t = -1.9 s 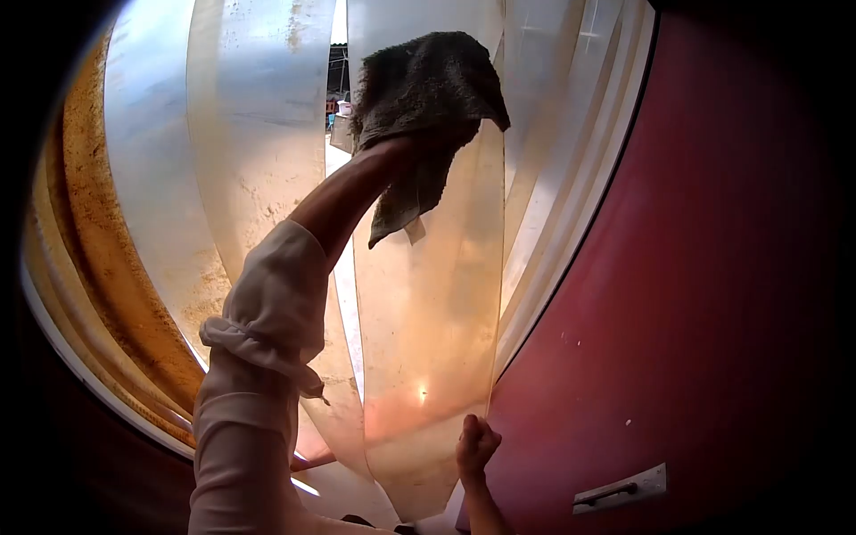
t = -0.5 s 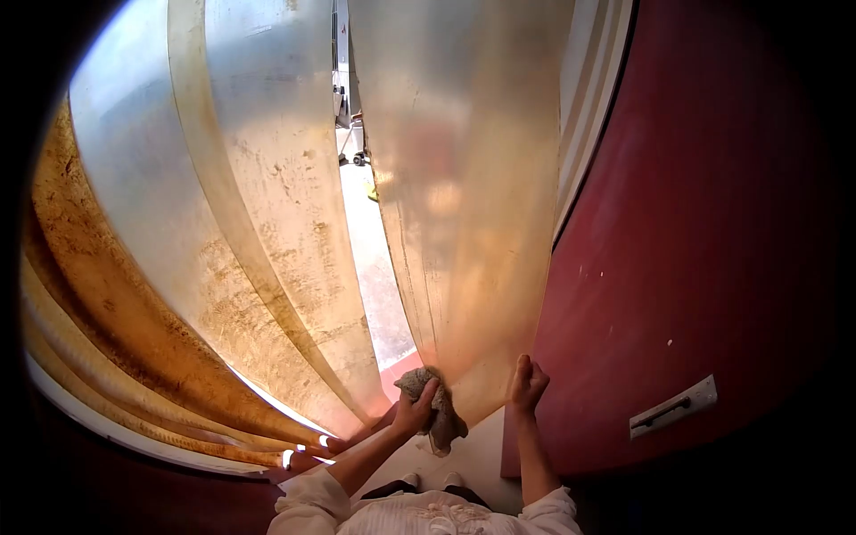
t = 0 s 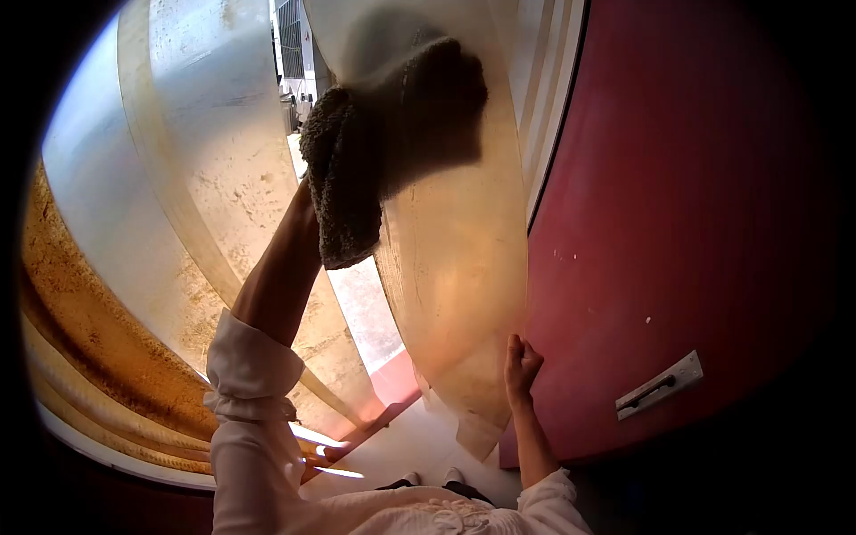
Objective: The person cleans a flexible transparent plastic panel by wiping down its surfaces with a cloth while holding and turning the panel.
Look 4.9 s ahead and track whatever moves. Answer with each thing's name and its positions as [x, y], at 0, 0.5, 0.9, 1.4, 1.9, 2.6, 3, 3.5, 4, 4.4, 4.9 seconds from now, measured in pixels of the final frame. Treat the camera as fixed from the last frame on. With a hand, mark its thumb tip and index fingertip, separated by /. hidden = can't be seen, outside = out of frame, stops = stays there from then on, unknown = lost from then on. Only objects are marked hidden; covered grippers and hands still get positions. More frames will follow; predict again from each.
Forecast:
grey-green cleaning cloth: [381, 140] [464, 133] [472, 307] [498, 175] [434, 274] [471, 438] [523, 492] [559, 455] outside outside outside
flexible transparent plastic panel: [441, 221] [411, 200] [381, 183] [410, 183] [372, 222] [384, 282] [457, 405] [494, 453] [462, 506] [451, 487] [446, 438]
left hand: [354, 118]/[401, 126] [459, 102]/[458, 69] [476, 256]/[494, 263] [484, 161]/[504, 153] [389, 233]/[425, 237] [467, 424]/[490, 427] [504, 468]/[517, 459] [530, 499]/[547, 481] outside outside outside
right hand: [512, 335]/[516, 356] [486, 342]/[487, 359] [481, 345]/[483, 361] [494, 330]/[495, 347] [478, 343]/[477, 360] [499, 396]/[496, 410] [540, 458]/[546, 464] [535, 490]/[552, 491] [498, 526]/[526, 526] outside/[511, 523] outside/[506, 516]

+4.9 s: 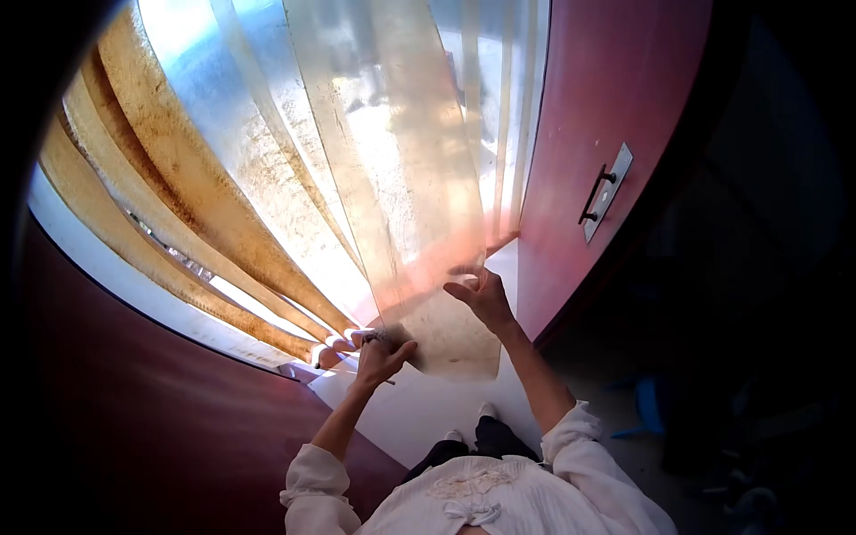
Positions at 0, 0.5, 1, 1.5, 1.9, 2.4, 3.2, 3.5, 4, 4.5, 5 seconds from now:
grey-green cleaning cloth: [396, 346] [422, 274] [451, 223] [396, 139] [468, 275] [432, 190] [388, 164] [406, 286] [417, 315] [408, 288] [420, 344]
flexible transparent plastic panel: [401, 181] [393, 156] [437, 138] [408, 154] [432, 154] [423, 165] [413, 131] [403, 158] [431, 191] [433, 223] [450, 250]
left hand: [411, 349]/[402, 350] [453, 324]/[453, 308] [484, 268]/[477, 254] [439, 153]/[425, 161] [482, 308]/[494, 293] [465, 225]/[465, 216] [367, 144]/[375, 144] [416, 285]/[417, 287] [416, 306]/[422, 307] [407, 275]/[412, 274] [431, 332]/[431, 328]
right hand: [446, 287]/[453, 275] [451, 316]/[436, 296] [479, 291]/[465, 278] [457, 318]/[439, 294] [489, 283]/[484, 269] [456, 301]/[445, 289] [465, 290]/[456, 285] [468, 275]/[463, 277] [485, 319]/[481, 332] [478, 347]/[473, 359] [504, 395]/[496, 405]

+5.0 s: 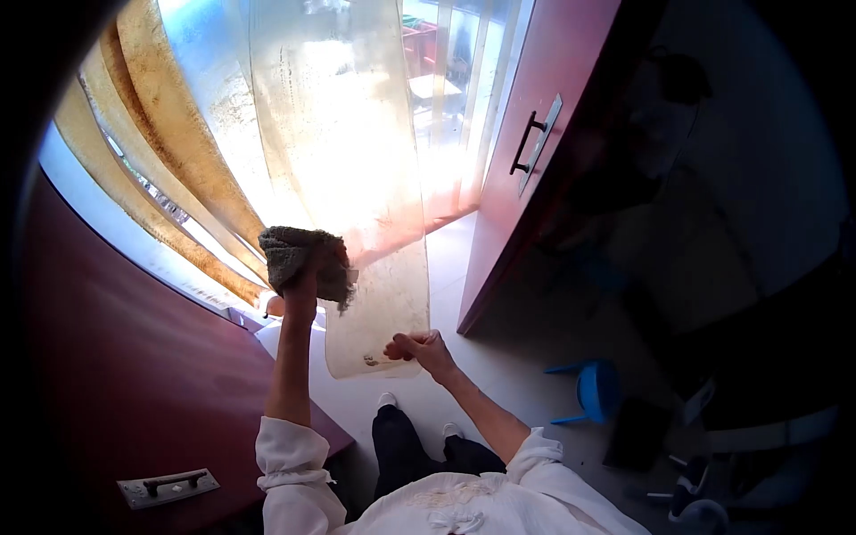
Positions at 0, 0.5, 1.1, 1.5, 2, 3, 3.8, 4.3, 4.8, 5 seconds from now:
grey-green cleaning cloth: [310, 261] [344, 362] [368, 485] [394, 515] [365, 529] [526, 315] [461, 333] [493, 132] [479, 286] [413, 71]
flexible transparent plastic panel: [354, 174] [365, 207] [379, 331] [400, 401] [402, 399] [442, 246] [414, 256] [430, 276] [412, 217] [422, 208]
left hand: [322, 250]/[324, 247] [352, 346]/[361, 341] [383, 475]/[392, 471] [408, 512]/[402, 501] [409, 525]/[392, 513] [506, 330]/[538, 290] [480, 390]/[478, 381] [499, 147]/[551, 117] [463, 287]/[488, 265] [424, 95]/[430, 74]
right hand: [397, 335]/[390, 347] [441, 384]/[434, 383] [445, 441]/[439, 442] [451, 462]/[445, 461] [458, 442]/[453, 447] [509, 385]/[508, 393] [470, 379]/[474, 380] [485, 396]/[487, 404] [481, 394]/[479, 407] [491, 399]/[488, 415]

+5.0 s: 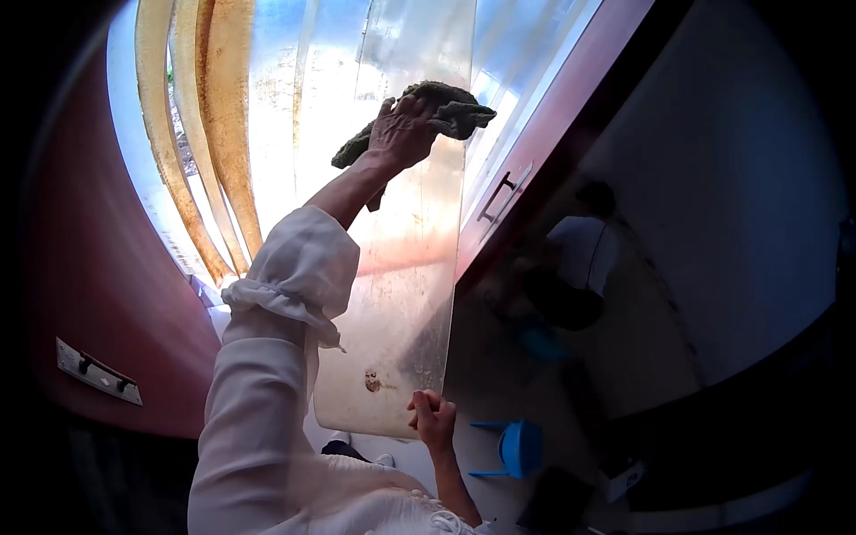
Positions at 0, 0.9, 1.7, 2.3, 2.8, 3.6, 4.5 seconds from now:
grey-green cleaning cloth: [431, 115] [389, 233] [434, 243] [436, 240] [388, 372] [481, 306] [403, 386]
flexible transparent plastic panel: [404, 214] [410, 238] [411, 243] [410, 244] [402, 259] [428, 272] [392, 263]
left hand: [432, 135]/[442, 122] [343, 200]/[382, 204] [414, 253]/[445, 264] [416, 226]/[451, 244] [364, 317]/[398, 335] [448, 270]/[499, 287] [416, 412]/[427, 393]
right hand: [417, 392]/[411, 408] [436, 382]/[433, 402] [425, 388]/[421, 406] [428, 388]/[425, 409] [426, 381]/[429, 397] [426, 409]/[430, 432] [399, 414]/[402, 409]

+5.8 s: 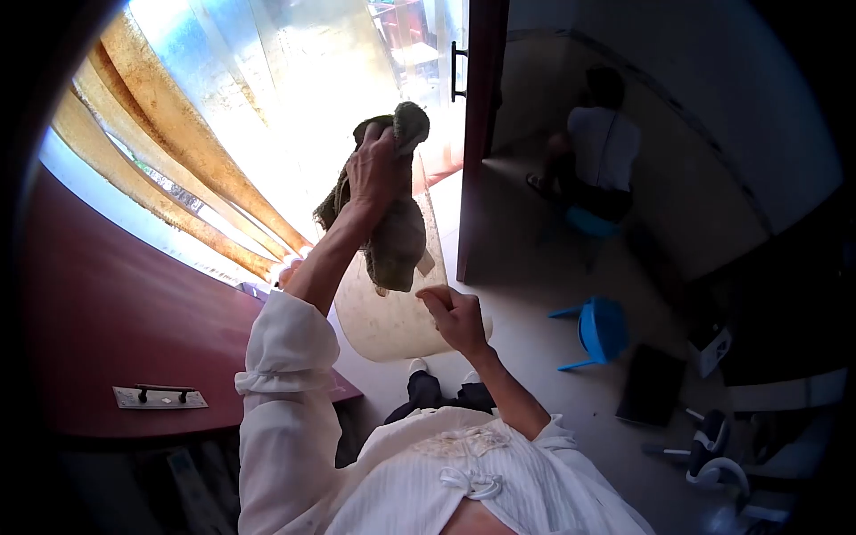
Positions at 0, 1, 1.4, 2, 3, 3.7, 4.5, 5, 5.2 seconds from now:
grey-green cleaning cloth: [388, 198] [420, 218] [432, 271] [334, 185] [395, 316] [336, 169] [383, 286] [412, 346] [389, 322]
flexible transparent plastic panel: [358, 167] [396, 148] [381, 162] [399, 158] [376, 168] [399, 159] [405, 195] [404, 195] [393, 182]
left hand: [407, 149]/[400, 135] [428, 211]/[436, 182] [440, 289]/[453, 266] [321, 163]/[346, 164] [412, 306]/[410, 307] [334, 138]/[339, 144] [393, 274]/[390, 268] [416, 337]/[422, 335] [377, 306]/[389, 307]
right hand: [426, 297]/[423, 295] [456, 280]/[449, 283] [461, 283]/[459, 284] [458, 279]/[453, 290] [416, 218]/[419, 221] [438, 230]/[445, 252] [445, 244]/[454, 265] stops

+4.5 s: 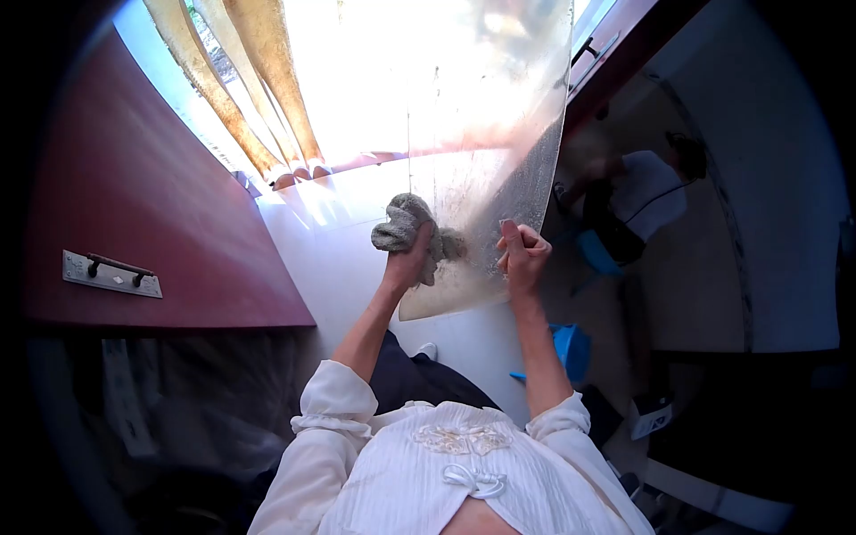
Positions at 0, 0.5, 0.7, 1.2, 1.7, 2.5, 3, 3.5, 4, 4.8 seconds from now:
grey-green cleaning cloth: [412, 234] [408, 306] [401, 274] [423, 62] [414, 194] [488, 106] [430, 159] [412, 252] [414, 224] [457, 126]
flexible transparent plastic panel: [484, 154] [479, 153] [480, 135] [502, 113] [489, 129] [488, 105] [452, 93] [447, 88] [444, 86] [494, 99]
left hand: [431, 227]/[425, 218] [417, 299]/[422, 298] [398, 254]/[407, 258] [452, 39]/[431, 48] [447, 195]/[426, 179] [481, 140]/[494, 141] [397, 114]/[433, 115] [413, 212]/[432, 226] [401, 225]/[421, 226] [475, 136]/[474, 110]
right hand: [509, 223]/[505, 247] [507, 217]/[506, 242] [508, 219]/[505, 245] [511, 217]/[505, 243] [515, 217]/[510, 245] [520, 232]/[517, 260] [474, 217]/[474, 244] [480, 216]/[489, 245] [475, 216]/[482, 244] [461, 227]/[459, 211]

